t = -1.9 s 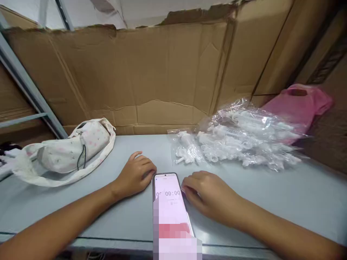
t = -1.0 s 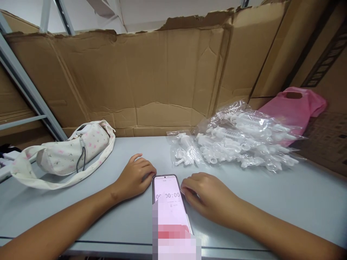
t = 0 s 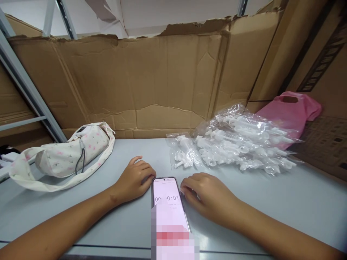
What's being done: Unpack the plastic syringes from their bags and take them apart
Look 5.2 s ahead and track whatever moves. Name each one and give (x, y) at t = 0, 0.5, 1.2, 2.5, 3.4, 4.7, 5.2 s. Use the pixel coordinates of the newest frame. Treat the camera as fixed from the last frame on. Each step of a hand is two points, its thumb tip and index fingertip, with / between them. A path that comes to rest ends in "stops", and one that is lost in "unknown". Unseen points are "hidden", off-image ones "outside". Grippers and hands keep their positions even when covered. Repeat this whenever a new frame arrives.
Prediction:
clear plastic bag: (182, 152) (182, 152) (183, 150) (183, 127) (189, 144) (187, 157) (190, 153)
plastic syringe: (187, 150) (187, 150) (187, 150) (181, 127) (185, 138) (184, 150) (190, 146)
bunch of small white nozzle tips: (179, 160) (179, 160) (179, 160) hidden (206, 145) (190, 170) (191, 165)
left hand: (152, 176)/(155, 179) (153, 169)/(156, 170) (173, 139)/(169, 135) (183, 130)/(185, 122) (170, 178)/(184, 161) (168, 157)/(165, 153) (160, 154)/(158, 157)
right hand: (185, 188)/(186, 196) (194, 170)/(193, 171) (193, 172)/(190, 171) (211, 139)/(197, 135) (219, 134)/(208, 132) (192, 153)/(191, 153) (200, 147)/(200, 145)

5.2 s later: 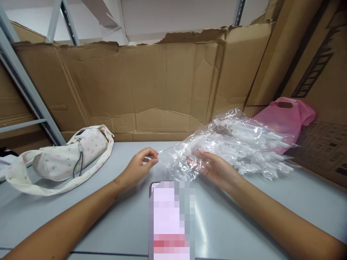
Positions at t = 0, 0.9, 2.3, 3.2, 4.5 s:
clear plastic bag: (187, 157) (194, 152) (181, 143) (182, 149) (183, 145)
plastic syringe: (188, 149) (199, 143) (178, 145) (167, 158) (146, 150)
bunch of small white nozzle tips: (189, 169) (192, 161) (185, 152) (184, 160) (179, 153)
left hand: (158, 158)/(156, 161) (165, 166)/(170, 162) (148, 148)/(147, 132) (153, 164)/(157, 157) (153, 153)/(153, 141)
right hand: (197, 151)/(198, 149) (201, 146)/(201, 148) (222, 133)/(202, 138) (202, 152)/(199, 141) (205, 147)/(205, 136)

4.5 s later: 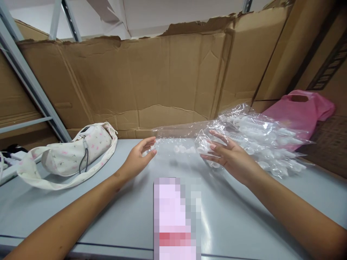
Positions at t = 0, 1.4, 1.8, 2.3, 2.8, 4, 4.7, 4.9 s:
clear plastic bag: (187, 142) (186, 136) (190, 128) (198, 120) (196, 122) (201, 202) (199, 204) (198, 207)
bunch of small white nozzle tips: (183, 149) (169, 159) (168, 160) (166, 161) (168, 171) stops
left hand: (157, 150)/(156, 138) (163, 159)/(162, 157) (162, 165)/(163, 155) (164, 167)/(166, 157) (166, 168)/(167, 160) (155, 144)/(164, 152) (166, 159)/(167, 159) (165, 162)/(169, 162)
right hand: (210, 144)/(210, 132) (206, 143)/(202, 136) (212, 138)/(208, 131) (218, 135)/(214, 126) (217, 136)/(212, 127) (194, 164)/(187, 163) (193, 157)/(195, 163) (191, 160)/(191, 166)

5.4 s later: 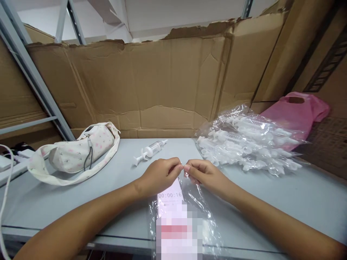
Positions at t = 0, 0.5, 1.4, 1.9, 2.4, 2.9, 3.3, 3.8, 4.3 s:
clear plastic bag: (187, 209) (203, 202) (172, 193) (181, 167) (181, 147) (182, 141) (175, 138) (176, 133) (177, 128)
left hand: (181, 167)/(175, 177) (172, 155)/(165, 165) (166, 151)/(168, 158) (167, 153)/(170, 161) (169, 154)/(169, 160) (170, 157)/(168, 160) (166, 152)/(165, 156) (165, 144)/(167, 146) (180, 154)/(164, 136)
right hand: (182, 166)/(189, 179) (190, 150)/(192, 161) (197, 154)/(190, 161) (193, 157)/(195, 163) (200, 144)/(194, 153) (194, 149)/(197, 156) (187, 173)/(186, 147) (187, 156)/(188, 151) (185, 151)/(188, 147)

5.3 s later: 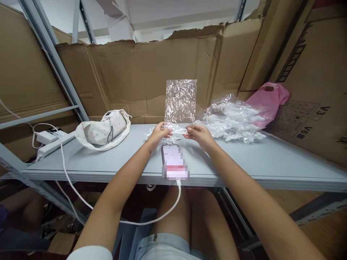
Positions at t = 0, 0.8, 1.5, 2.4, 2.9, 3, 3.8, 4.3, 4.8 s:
clear plastic bag: (180, 108) (180, 105) (178, 119) (147, 110) (131, 129) (134, 129) (143, 137) stops
plastic syringe: (154, 131) (154, 131) (154, 131) (154, 131) (154, 131) (154, 131) (157, 130) (160, 128) (188, 120)
left hand: (173, 130)/(170, 126) (171, 127)/(172, 125) (165, 123)/(165, 125) (145, 126)/(146, 120) (123, 133)/(123, 128) (125, 132)/(126, 128) (152, 125)/(148, 125) (157, 130)/(156, 128) (176, 125)/(182, 124)
right hand: (185, 127)/(187, 128) (184, 127)/(185, 128) (184, 133)/(186, 134) (187, 128)/(189, 131) (187, 130)/(188, 132) (187, 131)/(188, 132) (187, 133)/(187, 134) (186, 132)/(186, 134) (185, 131)/(185, 116)

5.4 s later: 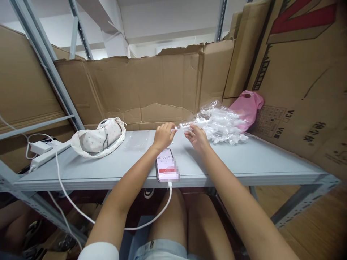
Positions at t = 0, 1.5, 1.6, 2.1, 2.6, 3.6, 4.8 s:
white syringe tip cap: (175, 129) (174, 131) (174, 131) (172, 133) (172, 131) (167, 131) (156, 139)
left hand: (177, 130)/(176, 128) (175, 131)/(173, 139) (175, 130)/(172, 141) (177, 137)/(173, 135) (174, 132)/(172, 133) (165, 125)/(168, 138) (157, 141)/(156, 139)
right hand: (190, 123)/(193, 125) (185, 125)/(188, 128) (185, 125)/(188, 128) (184, 125)/(188, 129) (185, 126)/(189, 127) stops

